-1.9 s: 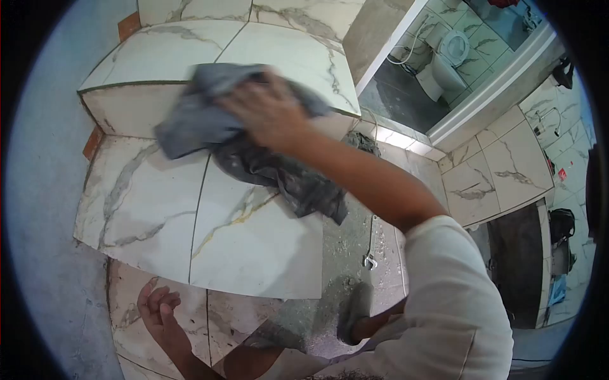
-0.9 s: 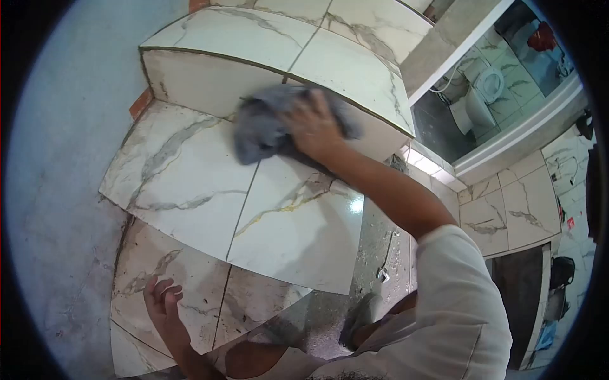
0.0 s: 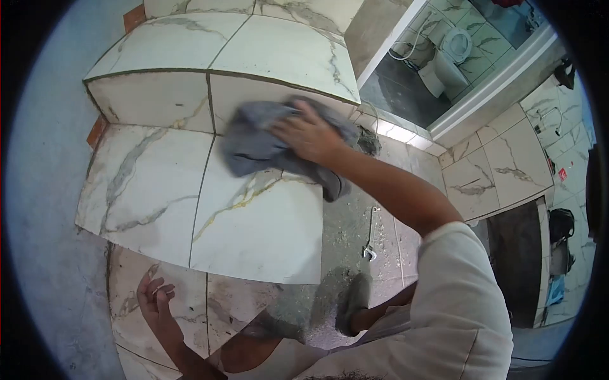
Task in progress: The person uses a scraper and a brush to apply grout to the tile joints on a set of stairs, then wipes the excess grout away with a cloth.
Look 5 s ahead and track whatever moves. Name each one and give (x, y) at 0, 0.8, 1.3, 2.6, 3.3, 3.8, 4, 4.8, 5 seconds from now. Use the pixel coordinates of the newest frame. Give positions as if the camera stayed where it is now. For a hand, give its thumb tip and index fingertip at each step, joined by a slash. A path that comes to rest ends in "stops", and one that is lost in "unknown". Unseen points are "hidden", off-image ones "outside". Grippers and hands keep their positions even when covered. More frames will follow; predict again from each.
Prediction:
gray cloth: (276, 147) (246, 132) (227, 131) (207, 127) (230, 89) (223, 177) (203, 161) (121, 125) (137, 119)
left hand: (158, 287)/(148, 271) (172, 292)/(158, 276) (150, 294)/(142, 282) (140, 303)/(133, 294) (137, 316)/(131, 308) (183, 194)/(211, 170) (168, 148)/(180, 143) (99, 78)/(97, 84) (171, 90)/(156, 87)
right hand: (293, 136)/(270, 122) (257, 78)/(233, 54) (206, 79)/(184, 56) (212, 98)/(183, 85) (260, 48)/(234, 25) (234, 214)/(207, 195) (247, 202)/(223, 180) (256, 47)/(249, 27) (256, 49)/(249, 25)

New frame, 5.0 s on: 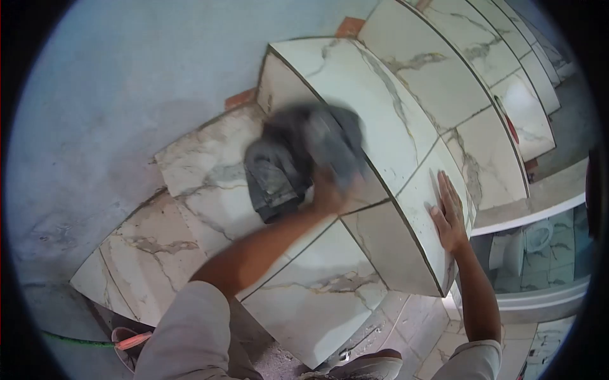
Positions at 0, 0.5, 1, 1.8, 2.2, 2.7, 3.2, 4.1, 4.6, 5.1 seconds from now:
gray cloth: (300, 157) (255, 104) (252, 140) (252, 118) (252, 108) (260, 104) (249, 112) (221, 125) (128, 174) (209, 136)
left hand: (350, 170)/(338, 146) (295, 85)/(292, 77) (278, 103)/(275, 116) (278, 83)/(284, 87) (283, 74)/(285, 84) (294, 79)/(295, 78) (268, 87)/(271, 87) (268, 130)/(243, 124) (138, 185)/(136, 170) (262, 130)/(250, 108)

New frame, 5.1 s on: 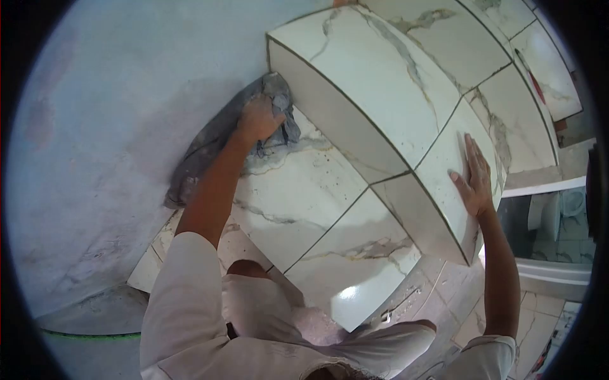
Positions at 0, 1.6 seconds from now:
gray cloth: (233, 128) outside
right hand: (451, 171)/(469, 134) (427, 339)/(416, 325)

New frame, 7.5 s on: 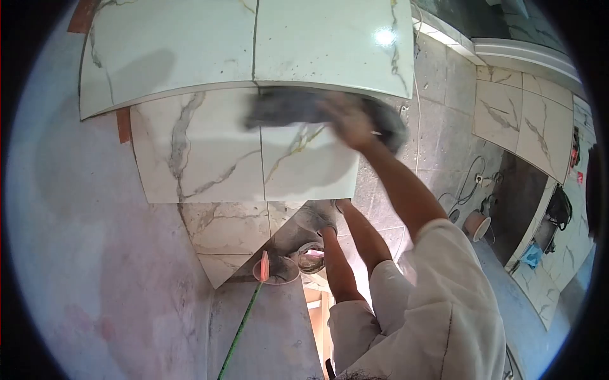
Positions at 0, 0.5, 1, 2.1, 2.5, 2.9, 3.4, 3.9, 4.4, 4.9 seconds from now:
gray cloth: hidden (455, 156) (82, 68) (358, 262) (187, 203) (275, 204) (316, 248) (256, 194) (268, 196) (249, 196)

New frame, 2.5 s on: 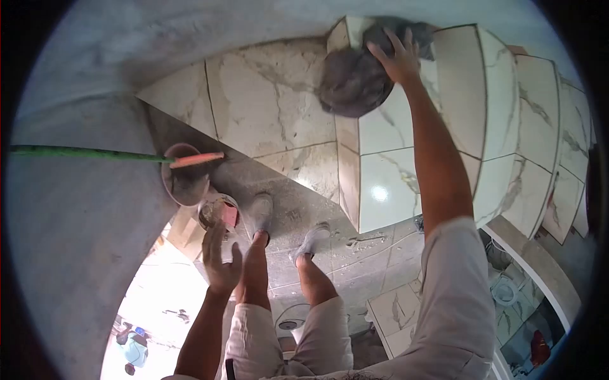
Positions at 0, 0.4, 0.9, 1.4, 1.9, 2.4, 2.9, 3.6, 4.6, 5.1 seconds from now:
gray cloth: (366, 71) (360, 168) (329, 226) (334, 139) (336, 153) (323, 129) (332, 141) (327, 113) (309, 41) (323, 29)
left hand: (231, 243)/(221, 223) (263, 257)/(252, 245) (322, 228)/(323, 217) (349, 169)/(341, 152) (354, 178)/(347, 162) (347, 148)/(344, 142) (351, 168)/(348, 161) (352, 135)/(351, 124) (337, 35)/(330, 37) (342, 26)/(338, 28)
right hand: (373, 46)/(386, 29) (358, 195)/(354, 178) (336, 274)/(334, 250) (368, 182)/(380, 158) stops

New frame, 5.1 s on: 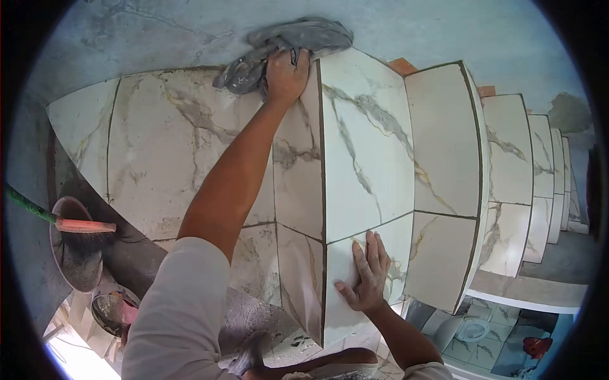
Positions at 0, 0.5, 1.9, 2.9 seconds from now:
gray cloth: (281, 49) (260, 80) (278, 331) (293, 203)
left hand: (308, 47)/(300, 52) (287, 94)/(274, 98) (315, 343)/(325, 328) (338, 151)/(338, 135)
right hand: (336, 277)/(356, 241) (336, 276)/(358, 240) (364, 288)/(386, 268) (361, 334)/(387, 310)

